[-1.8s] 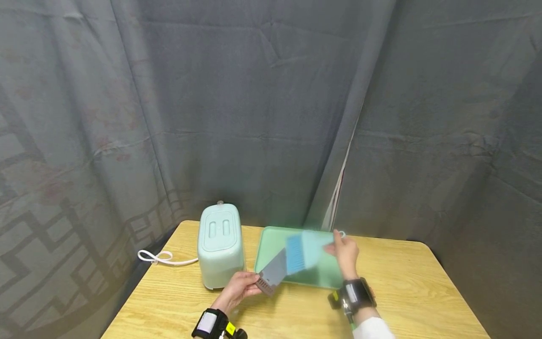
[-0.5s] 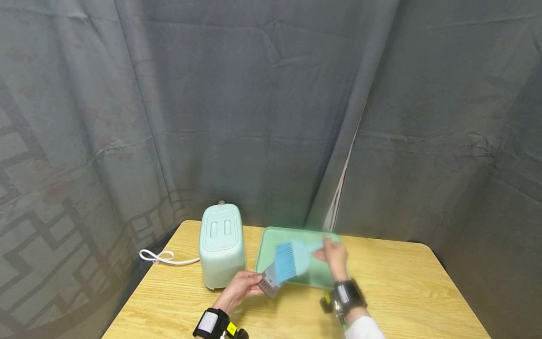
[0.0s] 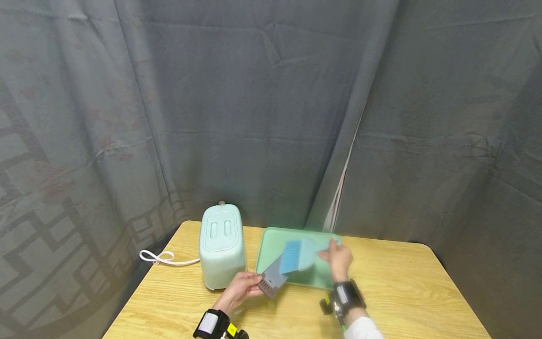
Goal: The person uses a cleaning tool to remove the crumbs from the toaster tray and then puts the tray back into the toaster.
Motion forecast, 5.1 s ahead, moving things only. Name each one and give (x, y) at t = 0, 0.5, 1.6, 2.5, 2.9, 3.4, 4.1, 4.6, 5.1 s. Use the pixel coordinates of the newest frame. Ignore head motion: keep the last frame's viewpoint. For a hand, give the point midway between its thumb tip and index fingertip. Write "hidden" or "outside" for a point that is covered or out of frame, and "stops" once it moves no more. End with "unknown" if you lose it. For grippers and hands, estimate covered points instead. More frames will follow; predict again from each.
light blue hand brush: (302, 254) (306, 254) (313, 257) (298, 260) (290, 265) (293, 265) (301, 262) (305, 261) (311, 258)
gray toaster crumb tray: (274, 275) (274, 273) (277, 271) (271, 277) (266, 284) (267, 283) (273, 278) (275, 276) (277, 275)
right hand: (334, 244) (338, 245) (345, 248) (330, 237) (317, 239) (320, 239) (327, 241) (331, 240) (336, 241)

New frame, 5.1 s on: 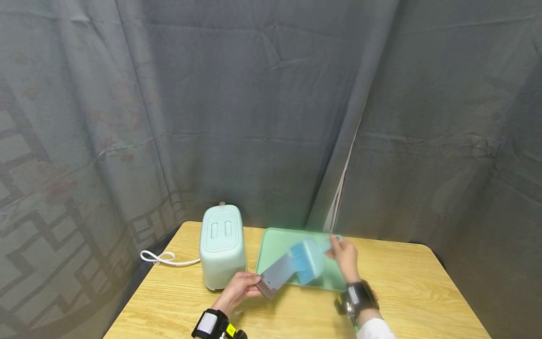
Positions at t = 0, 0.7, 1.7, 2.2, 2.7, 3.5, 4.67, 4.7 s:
light blue hand brush: (311, 258) (315, 257) (315, 250) (290, 263) (290, 265) (300, 259) (310, 258) (310, 258)
gray toaster crumb tray: (277, 275) (278, 275) (276, 274) (267, 285) (267, 287) (272, 280) (274, 273) (274, 273)
right hand: (336, 241) (338, 241) (344, 236) (316, 235) (316, 240) (331, 242) (341, 247) (341, 247)

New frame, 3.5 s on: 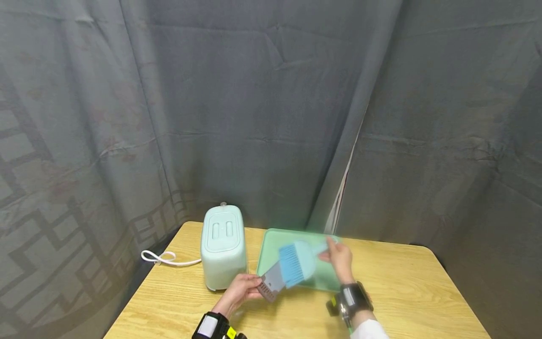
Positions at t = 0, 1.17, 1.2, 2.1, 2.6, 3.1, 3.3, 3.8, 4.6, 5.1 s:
light blue hand brush: (301, 260) (311, 259) (311, 259) (316, 260) (321, 255) (300, 262) (303, 262) (311, 261) (318, 261) (322, 259)
right hand: (332, 243) (342, 248) (342, 248) (346, 249) (352, 244) (330, 242) (331, 242) (338, 244) (344, 245) (347, 245)

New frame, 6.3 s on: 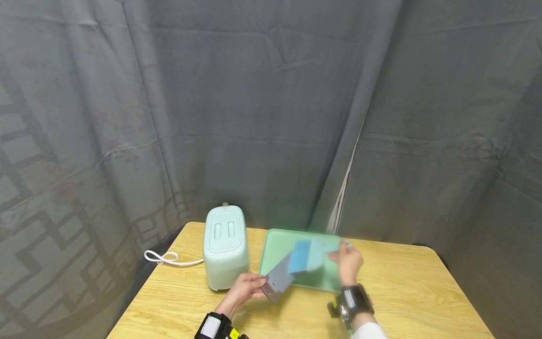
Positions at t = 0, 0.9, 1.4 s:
light blue hand brush: (312, 255) (320, 259) (324, 256)

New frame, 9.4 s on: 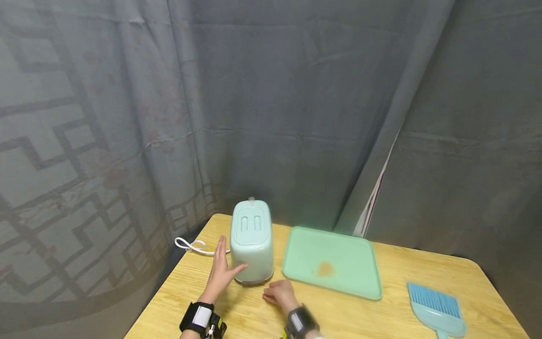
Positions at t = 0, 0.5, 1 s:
left hand: (239, 256) (244, 277) unknown
right hand: (269, 293) (269, 279) unknown

